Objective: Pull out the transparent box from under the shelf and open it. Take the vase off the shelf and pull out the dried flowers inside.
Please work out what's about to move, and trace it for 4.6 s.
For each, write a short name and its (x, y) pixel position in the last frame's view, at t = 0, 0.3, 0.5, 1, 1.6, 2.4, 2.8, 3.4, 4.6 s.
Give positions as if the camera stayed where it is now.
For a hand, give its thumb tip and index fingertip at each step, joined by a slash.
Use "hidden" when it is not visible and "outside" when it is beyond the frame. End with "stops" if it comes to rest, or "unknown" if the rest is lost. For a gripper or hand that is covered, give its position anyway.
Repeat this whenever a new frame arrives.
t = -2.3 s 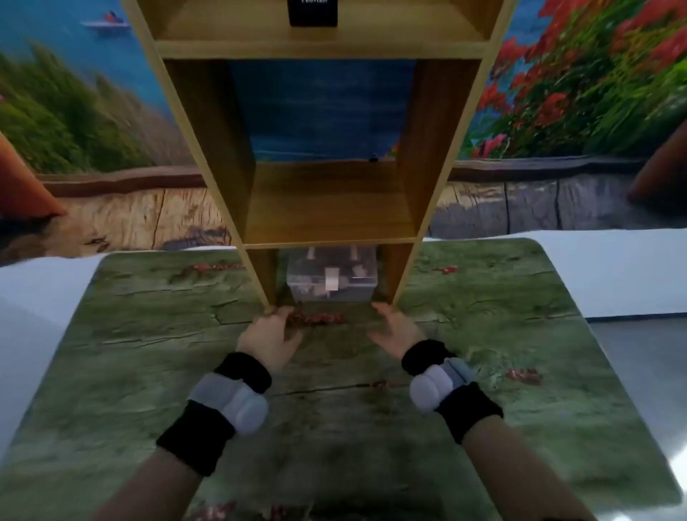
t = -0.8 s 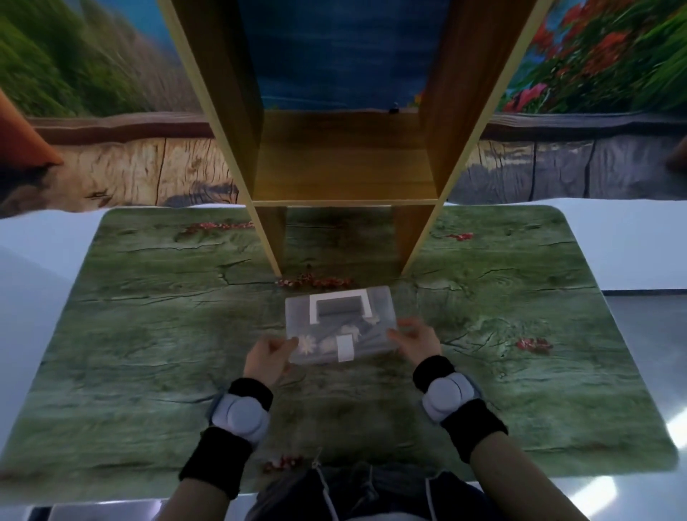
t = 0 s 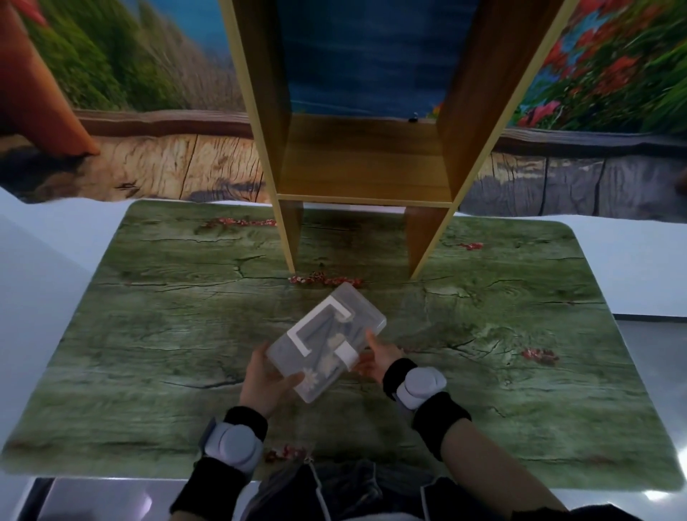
transparent plastic box: (327, 342) (330, 342) (333, 340) (332, 334) (316, 329) (288, 321) (276, 313) (270, 309) (283, 305)
white flower head: hidden hidden hidden hidden (325, 376) (288, 366) (281, 360) (285, 344) (258, 333)
left hand: (302, 380)/(276, 347) (313, 377)/(284, 347) (325, 382)/(285, 337) (322, 368)/(293, 333) (210, 329)/(241, 330) (231, 328)/(246, 338) (218, 327)/(210, 323) (261, 346)/(230, 334) (246, 332)/(243, 302)
right hand: (366, 329)/(356, 345) (367, 327)/(363, 342) (362, 324)/(374, 328) (367, 313)/(364, 312) (357, 329)/(349, 330) (325, 335)/(333, 324) (351, 302)/(364, 286) (313, 305)/(325, 299) (335, 318)/(337, 310)

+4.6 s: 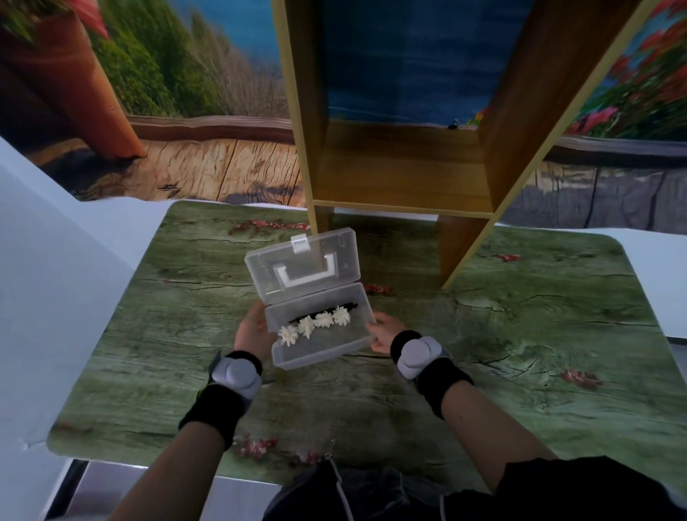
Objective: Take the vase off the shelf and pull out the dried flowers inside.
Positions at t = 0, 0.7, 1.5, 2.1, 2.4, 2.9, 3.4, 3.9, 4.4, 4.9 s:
small black vase: hidden outside outside (439, 173) (413, 315) (399, 383) (402, 394) (392, 399) stops
white dried flower on black stem: hidden outside outside (415, 61) (396, 265) (388, 359) (392, 377) (397, 377) (400, 371) (423, 319)
white dried flower on black stem: hidden outside outside (487, 87) (440, 282) (424, 386) (428, 403) (427, 400) (478, 361) (469, 352)
left hand: (277, 334)/(275, 303) (321, 28)/outside outside (424, 193)/(428, 148) (394, 332)/(405, 309) (386, 401)/(395, 379) (381, 408)/(390, 392) (390, 392)/(391, 366) (411, 382)/(411, 362) (433, 325)/(431, 303)
right hand: (364, 325)/(366, 317) (454, 46)/(440, 77) outside (467, 188)/(472, 159) (436, 335)/(437, 315) (422, 402)/(426, 380) (437, 412)/(427, 397) (431, 406)/(426, 391) (469, 371)/(475, 371) (485, 386)/(483, 384)

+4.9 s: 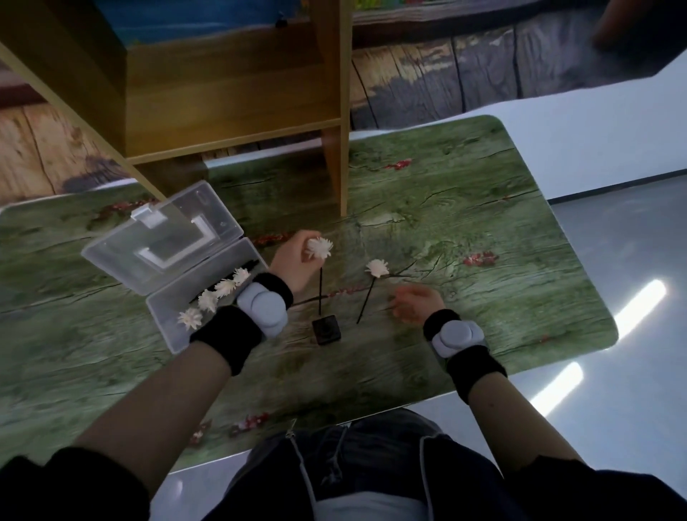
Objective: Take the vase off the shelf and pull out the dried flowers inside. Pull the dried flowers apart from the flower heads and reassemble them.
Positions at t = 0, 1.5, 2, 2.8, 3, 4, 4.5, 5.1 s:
white flower head: (190, 318) (190, 318) (190, 318) hidden hidden (163, 321) (130, 308) (147, 298)
thin black stem: hidden hidden hidden hidden hidden (205, 269) (185, 261) (189, 274)
left hand: (324, 257)/(320, 236) (221, 356)/(230, 333) (151, 347)/(153, 330) (215, 324)/(201, 301) (211, 324)/(200, 303) (157, 325)/(136, 303) (110, 308)/(99, 293) (136, 306)/(100, 277)
right hand: (395, 297)/(393, 296) (286, 280)/(278, 284) (230, 295)/(224, 286) (241, 280)/(237, 268) (245, 283)/(242, 280) (212, 272)/(222, 272) (198, 277)/(205, 277) (198, 269)/(196, 267)

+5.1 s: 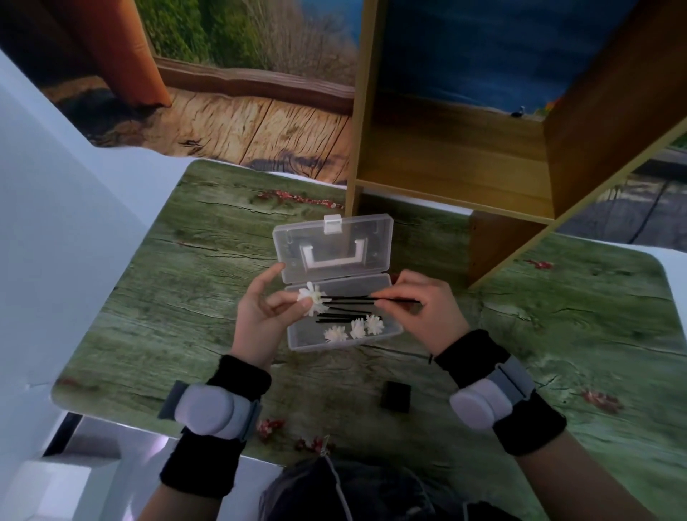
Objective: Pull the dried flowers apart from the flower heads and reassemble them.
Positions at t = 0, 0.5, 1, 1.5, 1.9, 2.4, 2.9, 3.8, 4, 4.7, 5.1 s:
white flower head: (312, 298) (316, 297) (329, 301) (333, 310) (330, 324) (337, 311) (352, 310) (346, 317) (346, 311) (343, 316) (351, 360)
thin black stem: (365, 299) (368, 305) (371, 301) (371, 310) (373, 327) (371, 311) (376, 300) (367, 303) (369, 301) (368, 311) (372, 355)
left hand: (307, 303)/(287, 263) (318, 304)/(289, 256) (335, 308)/(305, 253) (341, 319)/(310, 262) (331, 339)/(303, 288) (336, 328)/(309, 275) (341, 322)/(316, 263) (344, 326)/(329, 274) (334, 320)/(324, 278) (351, 336)/(344, 318) (324, 374)/(325, 353)
right hand: (377, 299)/(372, 294) (376, 307)/(374, 301) (376, 301)/(375, 301) (374, 309)/(372, 308) (371, 328)/(369, 325) (380, 312)/(373, 306) (381, 300)/(376, 294) (372, 299)/(363, 292) (374, 297)/(365, 290) (374, 312)/(367, 305) (373, 357)/(369, 354)

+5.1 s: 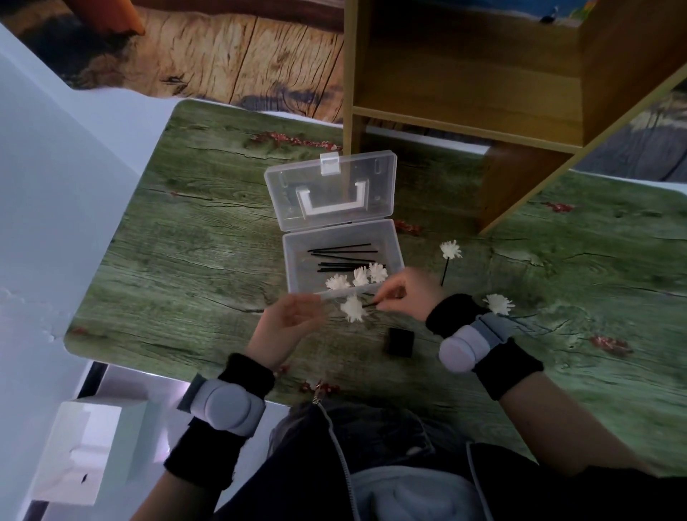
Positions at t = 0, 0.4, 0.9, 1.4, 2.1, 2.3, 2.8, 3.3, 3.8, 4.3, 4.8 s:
thin black stem: (374, 303) (376, 314) (390, 312) stops
white flower head: (361, 276) (361, 276) (361, 276) (359, 283) (390, 247) (405, 244) (422, 255) (431, 259) (417, 260) (409, 264) (410, 265)
thin black stem: hidden hidden hidden hidden (341, 248) (351, 247) (385, 270) (377, 269) (371, 274) stops
left hand: (324, 321)/(324, 301) (302, 302)/(311, 290) (335, 265)/(341, 255) (332, 273)/(330, 269) (314, 268)/(331, 262) (326, 267)/(341, 271) (363, 281)/(378, 288) (349, 288)/(362, 290) (349, 286)/(363, 291) (345, 289)/(353, 290) (346, 281)/(353, 285)
right hand: (375, 305)/(371, 301) (385, 310)/(389, 316) (367, 261)/(357, 259) (367, 277)/(371, 282) (395, 262)/(404, 249) (405, 260)/(420, 251) (410, 272)/(432, 261) (431, 268)/(442, 259) (412, 273)/(424, 261) (401, 277)/(414, 258) (403, 276)/(400, 247)

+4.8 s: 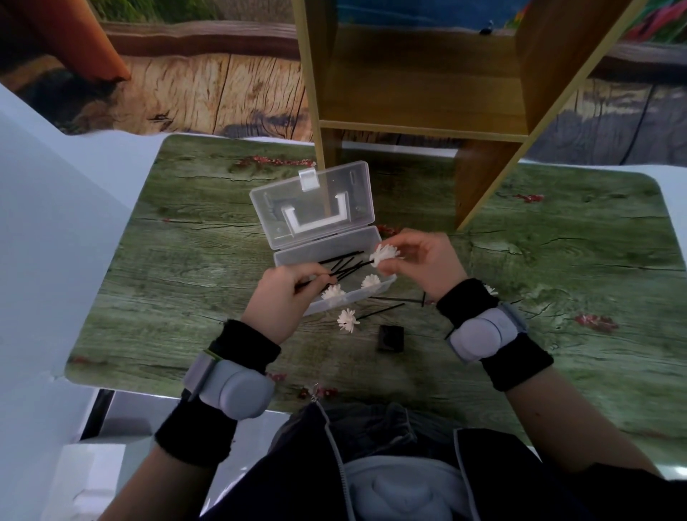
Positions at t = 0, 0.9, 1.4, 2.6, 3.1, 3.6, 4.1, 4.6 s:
white flower head: (347, 320) (347, 320) (347, 320) (347, 320) (347, 320) (350, 320) (331, 325) (355, 317)
thin black stem: (381, 310) (381, 310) (381, 310) (381, 310) (381, 310) (380, 312) (368, 326) (372, 328)
white flower head: (384, 255) (389, 258) (392, 253) (382, 260) (428, 272) (446, 291) (435, 297) (420, 307)
thin black stem: (346, 270) (353, 267) (359, 267) (362, 281) (399, 299) (422, 316) (420, 321) (407, 326)
left hand: (326, 275)/(334, 279) (340, 266)/(342, 272) (343, 271)/(350, 280) (348, 288)/(358, 298) (343, 301)/(355, 307) (356, 326)/(352, 308) (344, 332)/(336, 316) (359, 323)/(362, 309)
right hand: (381, 268)/(375, 241) (385, 271)/(381, 247) (388, 269)/(386, 237) (386, 270)/(380, 247) (426, 280)/(423, 261) (443, 298)/(441, 279) (432, 303)/(427, 284) (435, 328)/(433, 303)

